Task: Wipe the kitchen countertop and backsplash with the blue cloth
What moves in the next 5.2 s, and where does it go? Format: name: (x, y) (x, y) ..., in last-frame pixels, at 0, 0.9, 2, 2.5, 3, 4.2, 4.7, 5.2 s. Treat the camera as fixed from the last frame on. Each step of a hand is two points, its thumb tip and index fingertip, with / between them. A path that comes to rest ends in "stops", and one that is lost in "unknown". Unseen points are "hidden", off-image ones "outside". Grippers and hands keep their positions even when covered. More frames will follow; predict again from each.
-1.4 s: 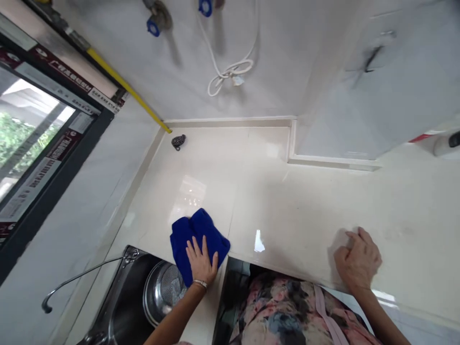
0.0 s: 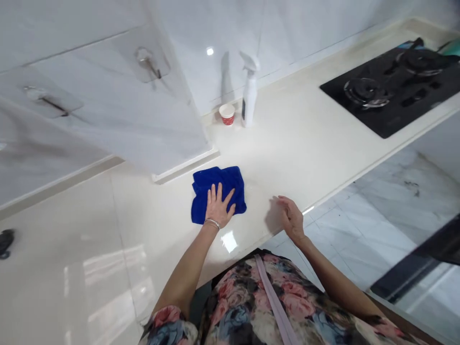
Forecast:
blue cloth: (218, 194) (239, 214) (324, 151) (304, 171) (210, 211) (136, 203) (130, 179) (130, 184)
left hand: (233, 205)/(233, 190) (251, 230)/(257, 215) (339, 164)/(344, 153) (307, 182)/(319, 174) (214, 227)/(219, 215) (156, 197)/(150, 187) (146, 170)/(143, 161) (148, 179)/(145, 171)
right hand: (284, 212)/(278, 201) (289, 225)/(281, 219) unknown

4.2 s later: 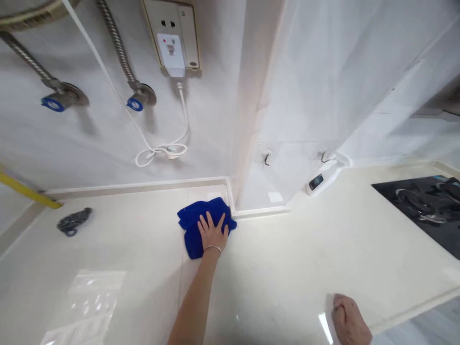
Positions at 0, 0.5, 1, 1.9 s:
blue cloth: (206, 224) (205, 200) (205, 204) (228, 209)
left hand: (225, 227)/(222, 215) (222, 198)/(221, 189) (221, 206)/(219, 198) (244, 205)/(230, 199)

